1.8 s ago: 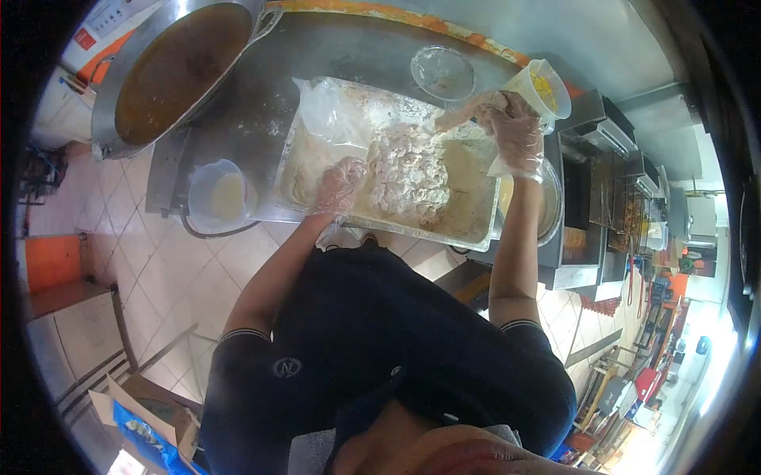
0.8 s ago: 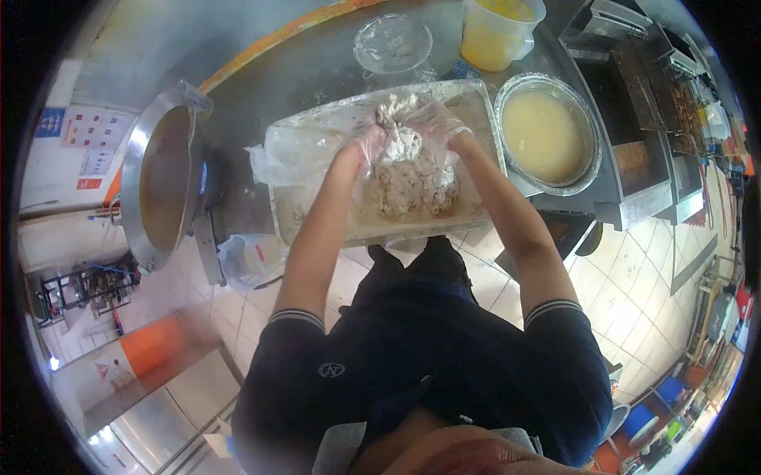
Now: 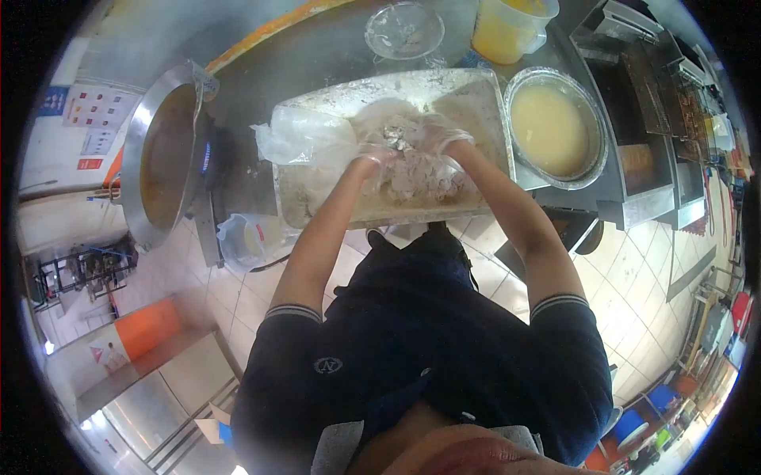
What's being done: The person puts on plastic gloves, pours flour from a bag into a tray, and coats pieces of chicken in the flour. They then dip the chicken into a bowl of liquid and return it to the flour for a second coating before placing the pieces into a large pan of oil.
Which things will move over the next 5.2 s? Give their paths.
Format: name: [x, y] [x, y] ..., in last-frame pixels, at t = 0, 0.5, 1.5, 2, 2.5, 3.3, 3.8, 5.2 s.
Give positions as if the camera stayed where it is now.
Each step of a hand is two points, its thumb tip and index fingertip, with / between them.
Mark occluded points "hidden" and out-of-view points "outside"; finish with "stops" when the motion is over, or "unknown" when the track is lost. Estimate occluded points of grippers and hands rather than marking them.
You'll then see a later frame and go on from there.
flour-coated chicken pieces: [402, 138] [399, 128] [398, 140] [384, 115] [368, 132] [381, 109] [396, 102] [292, 94]
left hand: [406, 160]/[396, 140] [383, 132]/[365, 112] [326, 188]/[326, 173] [326, 197]/[323, 183] [326, 199]/[324, 185] [327, 198]/[326, 186] [319, 198]/[317, 187] [325, 198]/[323, 184]
right hand: [416, 144]/[417, 126] [429, 118]/[426, 101] [410, 146]/[395, 127] [392, 127]/[387, 106] [390, 143]/[380, 101] [401, 98]/[395, 87] [406, 103]/[402, 88] [348, 85]/[338, 44]

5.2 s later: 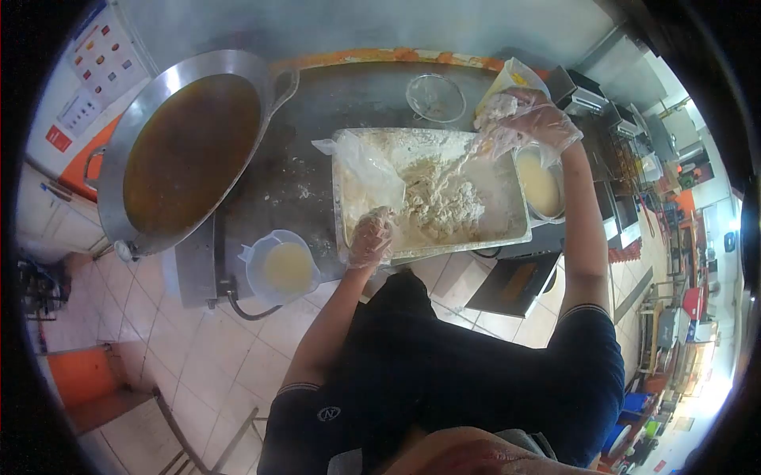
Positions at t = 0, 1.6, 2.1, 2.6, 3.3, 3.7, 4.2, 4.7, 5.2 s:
flour-coated chicken pieces: [495, 114] outside [294, 0] [246, 96] [228, 156] [210, 147] stops
flour-coated chicken pieces: hidden hidden hidden hidden hidden hidden hidden [449, 200] [452, 184]
right hand: [502, 124]/[498, 96] outside unknown

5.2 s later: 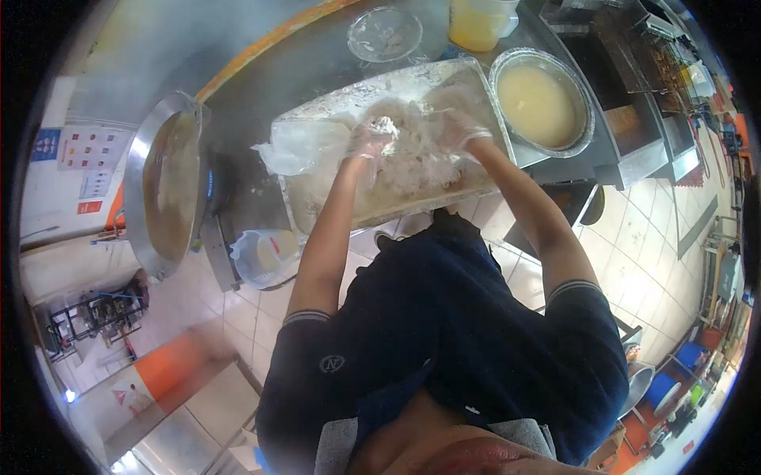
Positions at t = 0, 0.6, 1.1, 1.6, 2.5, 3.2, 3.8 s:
flour-coated chicken pieces: [407, 133] [420, 126] [430, 137] [437, 98] [320, 57] [103, 161] [97, 243]
left hand: [393, 140]/[382, 120] [415, 145]/[410, 119] [402, 145]/[403, 127] [345, 174]/[348, 160] [330, 197]/[328, 186] [333, 196]/[332, 187] [343, 192]/[336, 183]
right hand: [440, 135]/[438, 129] [426, 137]/[428, 113] [445, 124]/[445, 102] [452, 102]/[434, 77] [352, 28]/outside unknown

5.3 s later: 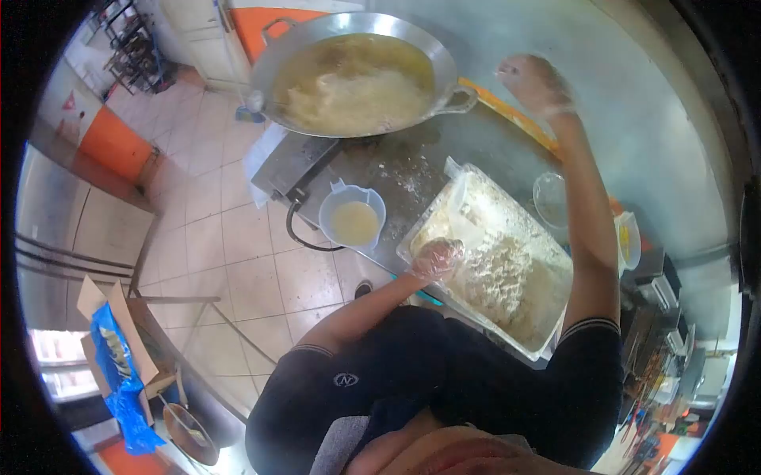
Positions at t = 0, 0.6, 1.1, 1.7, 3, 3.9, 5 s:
flour-coated chicken pieces: hidden [507, 282] [491, 289] [499, 284] [522, 287] [535, 277] [511, 286]
left hand: [446, 258]/[455, 253] [493, 275]/[500, 254] [475, 288]/[482, 270] [484, 283]/[487, 271] [517, 280]/[517, 278] [445, 257]/[454, 244] [441, 257]/[448, 246]
right hand: [504, 78]/[505, 74] [516, 304]/[529, 273] [514, 290]/[514, 283] [504, 272]/[504, 261] [528, 297]/[533, 290] [545, 272]/[540, 262] [515, 293]/[530, 265]

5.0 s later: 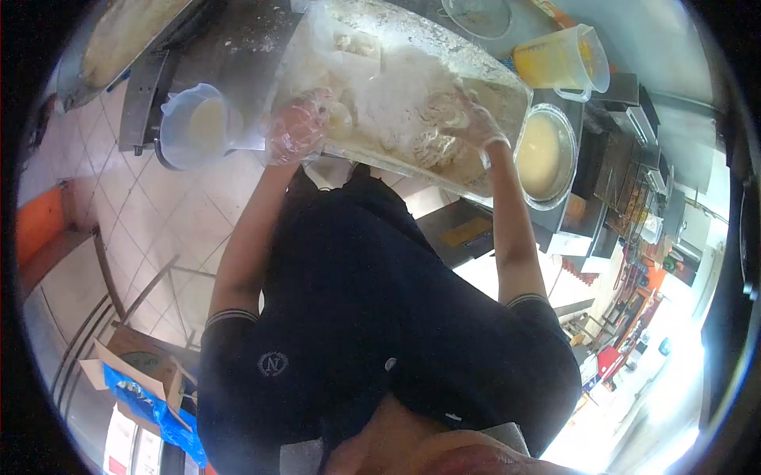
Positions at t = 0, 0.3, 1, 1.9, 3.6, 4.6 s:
flour-coated chicken pieces: [438, 119] [439, 119] [462, 114] outside hidden hidden
left hand: [322, 114]/[325, 96] [321, 114]/[322, 95] [321, 116]/[321, 98] [333, 116]/[324, 98] [299, 109]/[304, 105] [390, 108]/[412, 99]
right hand: [446, 127]/[458, 87] [437, 119]/[439, 101] [458, 112]/[460, 100] outside outside [447, 137]/[444, 122]

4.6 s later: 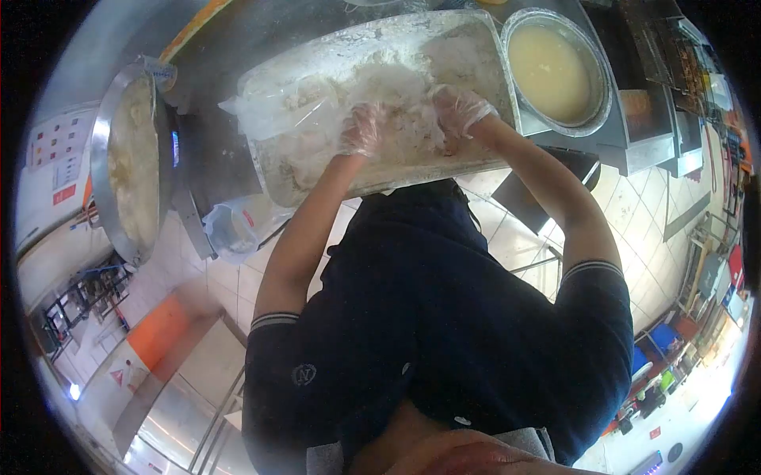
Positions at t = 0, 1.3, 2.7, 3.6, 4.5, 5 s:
flour-coated chicken pieces: [410, 125] [418, 111] [429, 98] [450, 77] [377, 50] [241, 90]
left hand: [375, 120]/[385, 101] [390, 102]/[391, 82] [396, 105]/[391, 82] [375, 119]/[371, 99] [309, 165]/[302, 152] [308, 169]/[297, 156]
right hand: [437, 116]/[425, 103] [436, 94]/[423, 77] [446, 93]/[440, 67] [446, 76]/[443, 62] [404, 44]/[383, 16] [297, 65]/[268, 46]

